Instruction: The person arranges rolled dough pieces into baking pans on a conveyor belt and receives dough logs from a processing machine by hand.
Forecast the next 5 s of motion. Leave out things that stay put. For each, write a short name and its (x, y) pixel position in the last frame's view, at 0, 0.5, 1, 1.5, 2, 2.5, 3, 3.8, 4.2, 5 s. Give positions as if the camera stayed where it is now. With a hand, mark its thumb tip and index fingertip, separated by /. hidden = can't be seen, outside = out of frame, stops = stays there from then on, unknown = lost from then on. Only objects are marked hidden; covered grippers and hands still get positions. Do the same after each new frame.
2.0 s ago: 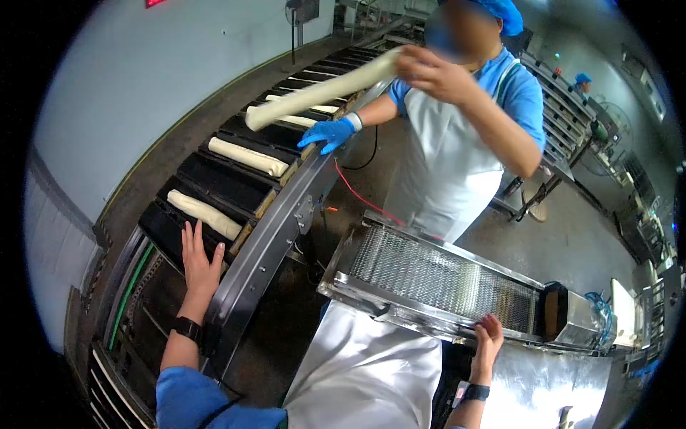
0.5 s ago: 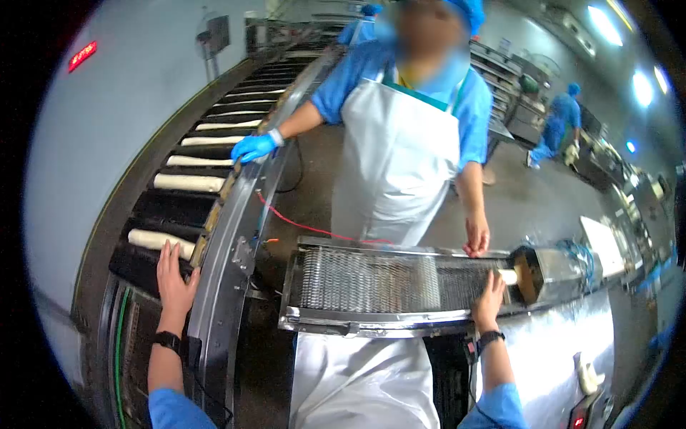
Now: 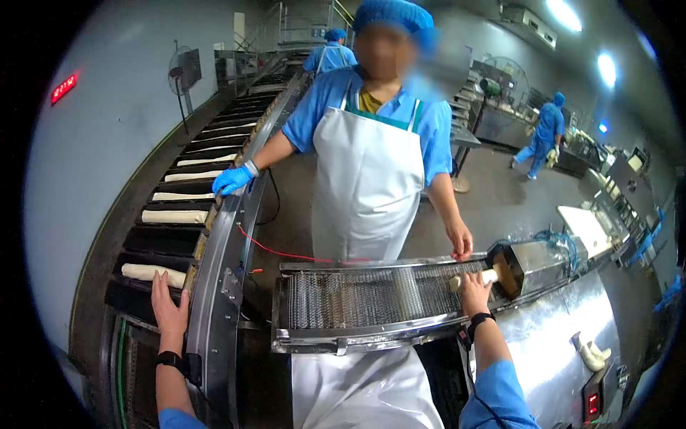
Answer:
rolled dough log: (477, 279) (461, 277) (63, 291) (116, 304) (133, 307) (147, 335) (146, 349) (164, 370) stops
rolled dough log: hidden hidden hidden hidden hidden hidden hidden hidden (502, 283) (486, 284)
black multi-slot baking pan: (161, 257) (146, 261) (148, 258) (152, 260) (155, 262) (160, 281) (152, 300) (169, 315) stops
left hand: (179, 293)/(162, 272) (170, 284)/(152, 273) (141, 285)/(123, 282) unknown
right hand: (465, 288)/(463, 276) (443, 282)/(445, 268) (187, 249)/(196, 209) (506, 95)/(506, 61) (629, 218)/(630, 206) (606, 256)/(604, 241) (562, 284)/(555, 272) (485, 327)/(505, 319) (481, 311)/(502, 300) (481, 305)/(487, 280)

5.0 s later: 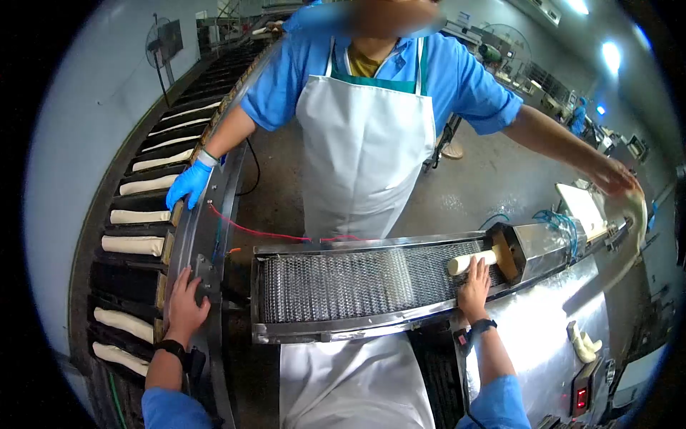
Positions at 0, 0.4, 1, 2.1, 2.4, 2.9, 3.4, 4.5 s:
rolled dough log: (473, 262) (466, 265) (365, 369) (142, 420) hidden hidden hidden hidden
left hand: (203, 301)/(198, 281) (204, 324)/(195, 303) (210, 339)/(199, 320) (207, 344)/(192, 316) (169, 355)/(130, 288) (206, 341)/(183, 295) (199, 314)/(193, 291) (160, 299)/(144, 313)
right hand: (467, 284)/(474, 257) (439, 282)/(438, 268) (436, 353)/(426, 275) (480, 344)/(491, 305) (526, 355)/(533, 284) (481, 346)/(496, 296) (444, 314)/(481, 291) (454, 287)/(485, 278)

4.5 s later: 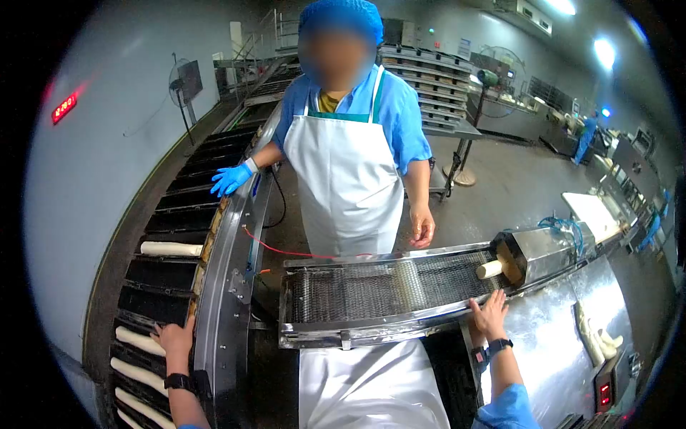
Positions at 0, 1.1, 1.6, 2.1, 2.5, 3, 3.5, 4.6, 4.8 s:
rolled dough log: (490, 269) (464, 275) (356, 232) (173, 258) stops
black multi-slot baking pan: (166, 265) (140, 248) (124, 260) (136, 252) (179, 233) (196, 238) (183, 231) stops
left hand: (192, 320)/(174, 333) (198, 287)/(167, 300) (202, 286)/(167, 300) (203, 286)/(167, 299) (210, 289)/(171, 298) (219, 290)/(178, 304) (213, 290)/(174, 301) stops
right hand: (470, 301)/(498, 290) (444, 290)/(440, 280) (366, 189)/(367, 184) (342, 286)/(340, 243) (484, 309)/(504, 297) (492, 290)/(508, 277) (492, 292)/(506, 278) (497, 278)/(501, 254) (487, 277)/(486, 255)

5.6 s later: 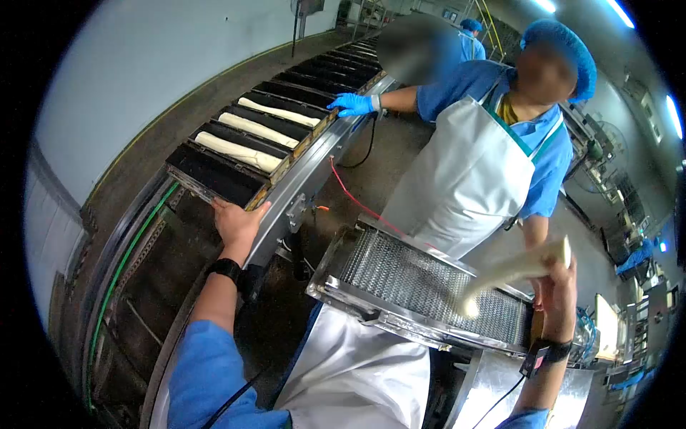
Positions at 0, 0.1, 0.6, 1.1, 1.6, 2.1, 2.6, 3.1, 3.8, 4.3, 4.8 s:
rolled dough log: (511, 268) (468, 231) (201, 188) (201, 188) (171, 226) (184, 304) stops
black multi-slot baking pan: (245, 143) (239, 142) (246, 144) (242, 157) (214, 193) (218, 253) stops
left hand: (267, 204)/(213, 198) (265, 204)/(212, 198) (264, 201)/(217, 195) (230, 204)/(202, 204) (210, 208)/(177, 210) (246, 229)/(233, 201) (302, 248)/(306, 223) (306, 239)/(308, 218) (291, 234)/(295, 215) unknown
right hand: (551, 259)/(547, 244) (544, 223)/(528, 198) (519, 320)/(515, 274) (550, 394)/(552, 381) (530, 384)/(528, 370) (516, 372)/(515, 356) (508, 370)/(505, 356) (501, 361)/(498, 348) (518, 357)/(513, 351) (494, 346)/(496, 341) (479, 334)/(496, 333)

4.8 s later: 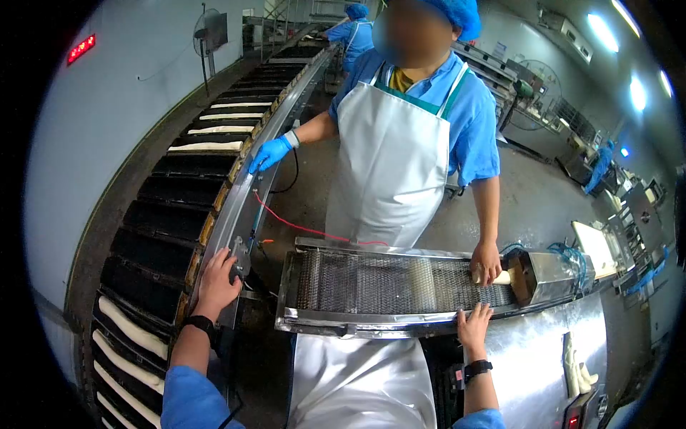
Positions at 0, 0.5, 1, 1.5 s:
left hand: (235, 277)/(233, 258) (230, 276)/(228, 256) (218, 304)/(217, 281) (210, 300)/(212, 274)
right hand: (462, 312)/(480, 304) (452, 309)/(476, 299) (477, 308)/(499, 300) (492, 295)/(510, 286)

